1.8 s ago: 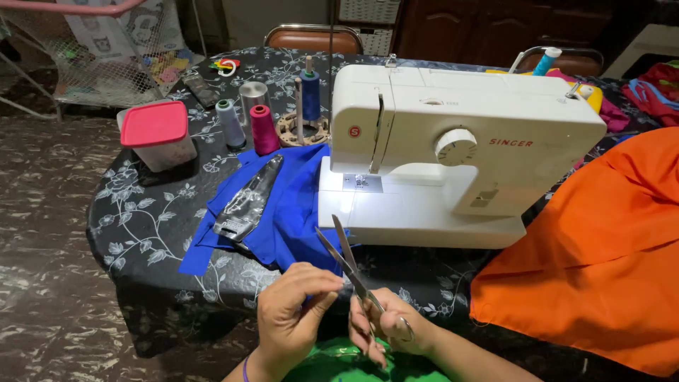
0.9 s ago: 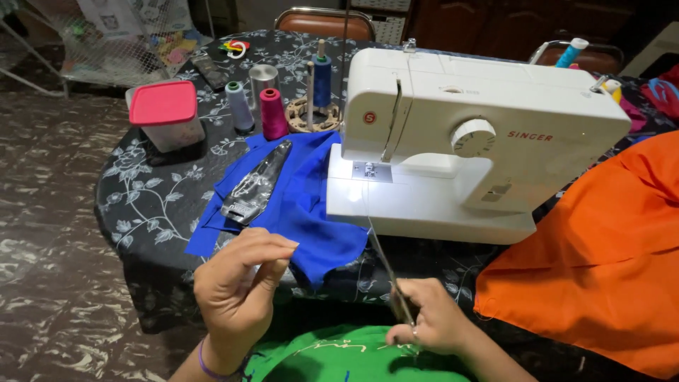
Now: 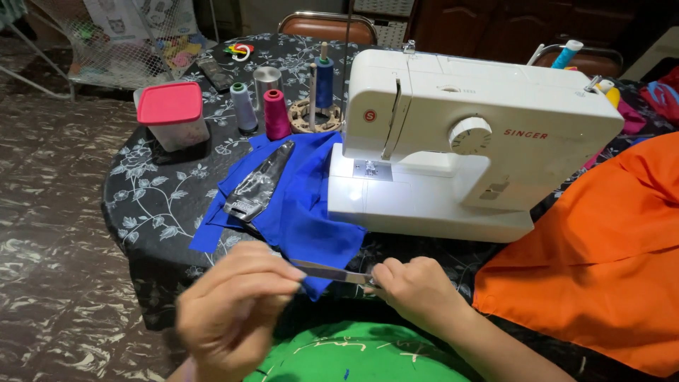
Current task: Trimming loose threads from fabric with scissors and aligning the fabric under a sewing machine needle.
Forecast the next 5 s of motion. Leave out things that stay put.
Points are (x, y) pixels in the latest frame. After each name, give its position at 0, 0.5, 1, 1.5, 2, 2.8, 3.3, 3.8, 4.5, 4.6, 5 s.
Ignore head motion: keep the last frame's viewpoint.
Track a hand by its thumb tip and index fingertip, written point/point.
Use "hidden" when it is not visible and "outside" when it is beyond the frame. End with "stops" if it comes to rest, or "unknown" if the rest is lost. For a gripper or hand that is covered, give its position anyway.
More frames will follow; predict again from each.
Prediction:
metal scissors: (355, 278) (427, 296) (414, 293) (418, 276) (402, 273) (410, 288) (388, 295) (378, 284) stops
blue fabric piece: (308, 215) (308, 215) (316, 206) (311, 201) (310, 200) (310, 199) (319, 217) (321, 221) (318, 216) stops
left hand: (284, 292)/(294, 289) (244, 251)/(266, 242) (349, 238)/(348, 247) (365, 262)/(361, 242) (344, 239)/(342, 238) (353, 239)/(348, 226) (355, 241)/(354, 244) (357, 248)/(354, 239) stops
right hand: (366, 285)/(389, 281) (409, 343)/(432, 327) (401, 343)/(427, 320) (399, 318)/(435, 299) (394, 314)/(426, 292) (394, 326)/(417, 322) (375, 334)/(391, 332) (363, 325)/(398, 314) (360, 313)/(396, 305) (360, 311)/(396, 305) (364, 309)/(395, 307)

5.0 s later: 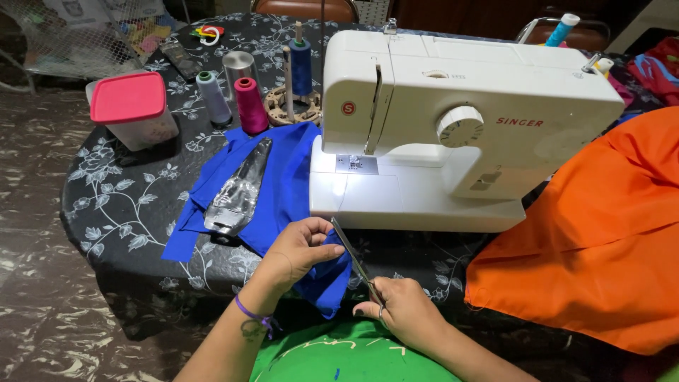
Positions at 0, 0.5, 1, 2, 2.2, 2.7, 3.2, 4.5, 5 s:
metal scissors: (365, 278) (385, 292) (385, 281) (390, 272) (389, 274) (378, 262) (373, 256) (373, 247) (384, 243)
blue fabric piece: (297, 221) (300, 225) (303, 232) (303, 231) (303, 231) (304, 233) (300, 231) (291, 203) (292, 204)
left hand: (343, 251)/(334, 241) (340, 241)/(331, 232) (335, 227)/(324, 225) (334, 225)/(323, 222) (335, 225)/(324, 221) (330, 218)/(325, 221) (323, 215)/(326, 222) (322, 230)/(324, 196) (322, 230)/(325, 197)
right hand: (353, 310)/(385, 306) (369, 341)/(407, 325) (375, 320)/(404, 299) (381, 306)/(415, 292) (381, 309)/(416, 294) (371, 288)/(404, 282) (368, 277)/(401, 274) (366, 266)/(400, 259) (376, 259)/(405, 260)

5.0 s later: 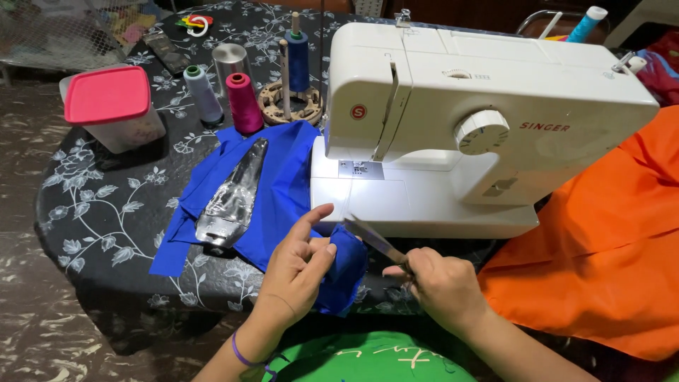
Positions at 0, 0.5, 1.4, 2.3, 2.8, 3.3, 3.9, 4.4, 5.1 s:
metal scissors: (395, 255) (387, 261) (429, 265) (485, 309) (529, 340) (523, 302) (451, 314) (448, 311) (448, 307)
blue fabric piece: (297, 218) (307, 232) (338, 269) (352, 301) (371, 320) (384, 334) (393, 337) (391, 339) (385, 339)
left hand: (331, 246)/(333, 209) (336, 235)/(323, 271) (316, 188)/(315, 156) (331, 250)/(328, 219) outside/(443, 309) (433, 345)/(398, 319) (431, 317)/(386, 300) (436, 324)/(391, 308) (428, 321)/(391, 304)
right hand: (386, 272)/(418, 274) (350, 287)/(377, 285) (400, 322)/(421, 302) (447, 370)/(476, 351) outside (476, 350)/(501, 340) (445, 333)/(486, 312) (451, 326)/(489, 315) (460, 319)/(487, 316)

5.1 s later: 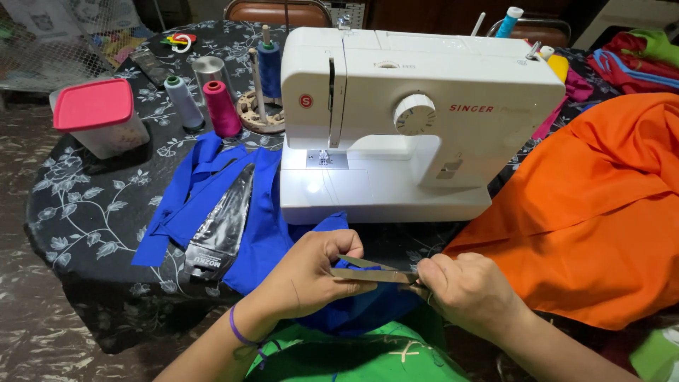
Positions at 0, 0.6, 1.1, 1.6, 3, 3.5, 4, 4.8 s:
metal scissors: (399, 276) (398, 262) (413, 252) (386, 261) (385, 269) (388, 266) stops
left hand: (374, 284)/(338, 268) (378, 277)/(350, 261) (359, 277)/(341, 251) (358, 262)/(342, 247) (360, 265)/(345, 247) (363, 262)/(361, 252) (360, 263)/(359, 249) (363, 266)/(358, 255)
right hand: (408, 284)/(434, 282) (383, 302)/(389, 267) (403, 287)/(410, 283) (375, 291)/(406, 253) (379, 295)/(413, 263) (383, 282)/(420, 266) stops

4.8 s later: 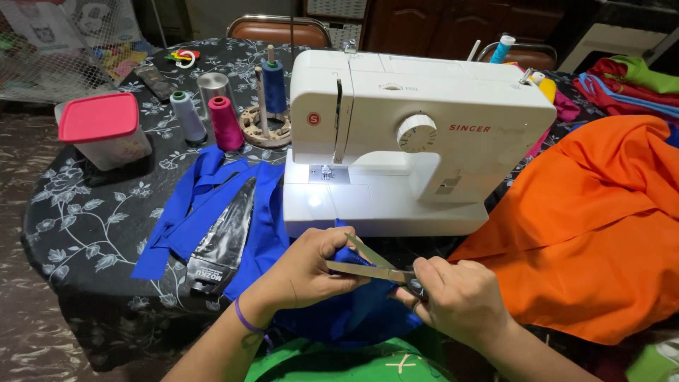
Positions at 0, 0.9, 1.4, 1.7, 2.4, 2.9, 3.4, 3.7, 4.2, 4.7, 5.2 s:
metal scissors: (394, 275) (392, 264) (387, 267) (388, 265) (388, 269) (388, 268) (394, 262) (393, 258) (409, 271) (436, 252) (437, 258)
blue fabric piece: (337, 305) (337, 301) (335, 298) (335, 298) (336, 300) (334, 300) (334, 300) (336, 300) (330, 290) (325, 279) (335, 299)
left hand: (369, 278)/(364, 268) (360, 274)/(364, 260) (350, 266)/(364, 230) (340, 276)/(364, 224) (343, 275)/(360, 215) (331, 275)/(363, 213) (338, 267)/(354, 209) (339, 263)/(352, 209) (330, 245)/(337, 199) (298, 221)/(298, 189) (384, 300)/(367, 285)
right hand: (389, 292)/(423, 276) (386, 280)/(424, 259) (386, 290)/(419, 263) (387, 286)/(421, 260) (388, 285)/(420, 266) (394, 276)/(427, 274) (395, 297)/(411, 266) (392, 292)/(407, 267) (384, 298)/(401, 287) (406, 292)/(427, 279) (405, 307)/(426, 295)

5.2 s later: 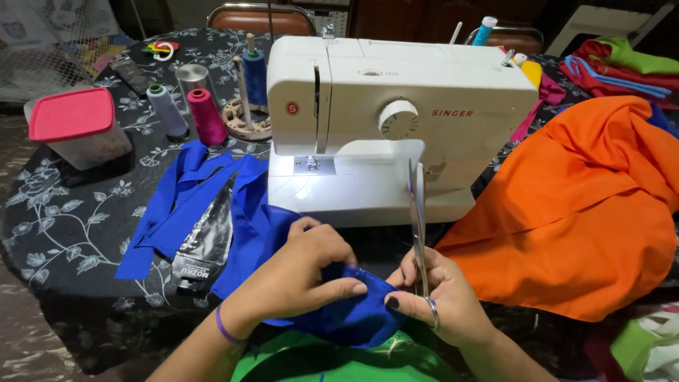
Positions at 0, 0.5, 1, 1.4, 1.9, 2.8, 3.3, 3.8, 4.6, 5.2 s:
metal scissors: (420, 246) (403, 253) (386, 263) (389, 265) (389, 261) (393, 263) (401, 250) (388, 256) (395, 253) (389, 239)
blue fabric piece: (318, 292) (321, 291) (327, 291) (328, 291) (329, 292) (331, 294) (327, 287) (327, 291) (332, 290) (322, 292)
left hand: (367, 290)/(350, 276) (351, 258)/(320, 259) (343, 267)/(326, 259) (345, 269)/(327, 257) (345, 270)/(331, 255) (339, 272)/(332, 256) (339, 262)/(337, 237) (340, 268)/(359, 221) (344, 267)/(361, 218) (350, 263)/(361, 239)
right hand: (389, 297)/(410, 283) (374, 296)/(401, 260) (390, 276)/(412, 257) (390, 279)/(417, 259) (389, 270)/(420, 260) (408, 264)/(427, 272) (392, 282)/(435, 268) (394, 273)/(422, 259) (425, 248)/(434, 265) (370, 277)/(390, 273)

